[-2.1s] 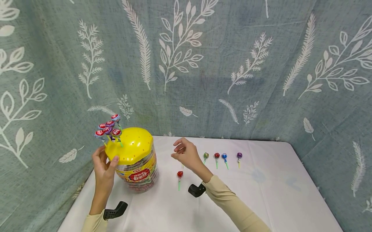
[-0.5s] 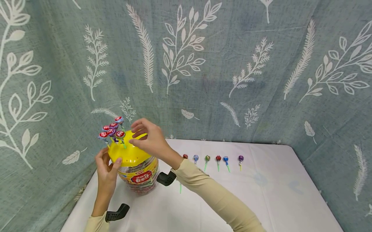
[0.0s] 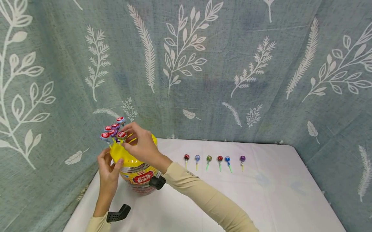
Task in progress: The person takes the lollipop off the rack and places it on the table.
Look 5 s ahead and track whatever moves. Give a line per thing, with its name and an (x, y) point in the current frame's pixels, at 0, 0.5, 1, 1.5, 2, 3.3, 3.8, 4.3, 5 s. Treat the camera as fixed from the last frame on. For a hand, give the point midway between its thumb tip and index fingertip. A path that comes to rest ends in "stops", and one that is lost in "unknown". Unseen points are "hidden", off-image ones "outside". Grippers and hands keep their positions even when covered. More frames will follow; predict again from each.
green lollipop: (122, 136) (123, 134) (130, 127) (141, 130) (157, 135) (187, 156) (194, 166) (196, 175) (197, 177)
right hand: (116, 137) (116, 135) (124, 129) (135, 132) (150, 137) (179, 158) (186, 167) (188, 175) (189, 177)

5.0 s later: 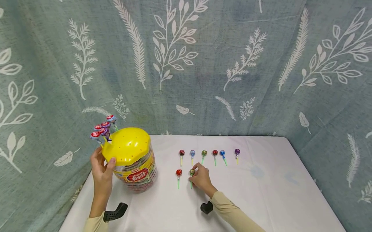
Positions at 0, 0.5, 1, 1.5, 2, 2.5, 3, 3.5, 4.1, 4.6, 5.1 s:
light blue lollipop: (112, 119) (112, 119) (112, 119) (112, 119) (112, 119) (112, 119) (112, 119) (111, 120) (113, 119) (116, 114) (121, 114)
right hand: (184, 173) (184, 169) (177, 159) (167, 146) (151, 135) (136, 125) (117, 121) (105, 121) (106, 120) (108, 116) (114, 116)

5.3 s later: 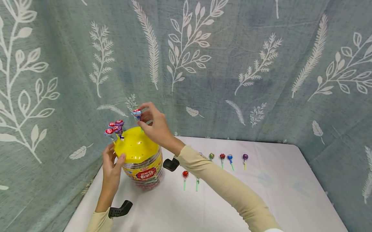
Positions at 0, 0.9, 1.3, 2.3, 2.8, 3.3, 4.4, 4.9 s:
light blue lollipop: (137, 114) (169, 124) (184, 131) (205, 150) (211, 161) (214, 170) (215, 176) (218, 185)
right hand: (132, 115) (160, 127) (172, 134) (191, 153) (199, 164) (203, 171) (204, 174) (199, 162)

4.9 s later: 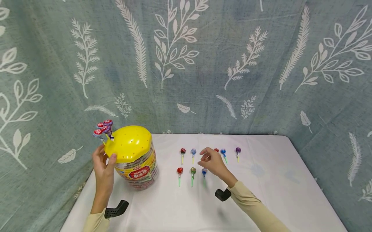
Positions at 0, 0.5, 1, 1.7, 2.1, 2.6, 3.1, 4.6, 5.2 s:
purple lollipop with yellow stick: (106, 130) (106, 130) (106, 130) (106, 130) (106, 130) (106, 130) (106, 131) (138, 122) (156, 128)
right hand: (192, 159) (177, 148) (160, 140) (138, 133) (119, 130) (101, 130) (100, 132) (132, 124) (150, 130)

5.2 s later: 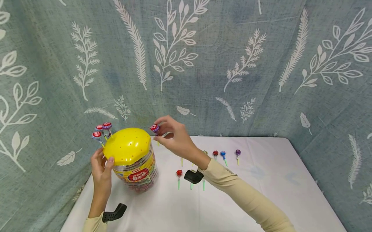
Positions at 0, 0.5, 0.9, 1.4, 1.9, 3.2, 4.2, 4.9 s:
purple lollipop with yellow stick: (155, 130) (169, 135) (184, 140) (198, 145) (209, 154) (216, 173) (217, 179) (217, 179)
right hand: (148, 132) (163, 138) (176, 142) (191, 149) (202, 159) (210, 176) (206, 165) (185, 143)

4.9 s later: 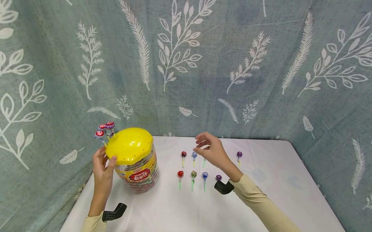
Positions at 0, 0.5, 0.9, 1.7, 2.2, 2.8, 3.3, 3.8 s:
purple lollipop: (110, 126) (110, 126) (110, 126) (110, 126) (109, 127) (112, 119) (128, 121) (143, 125)
right hand: (188, 144) (167, 133) (147, 129) (111, 125) (104, 128) (107, 119) (123, 121) (138, 126)

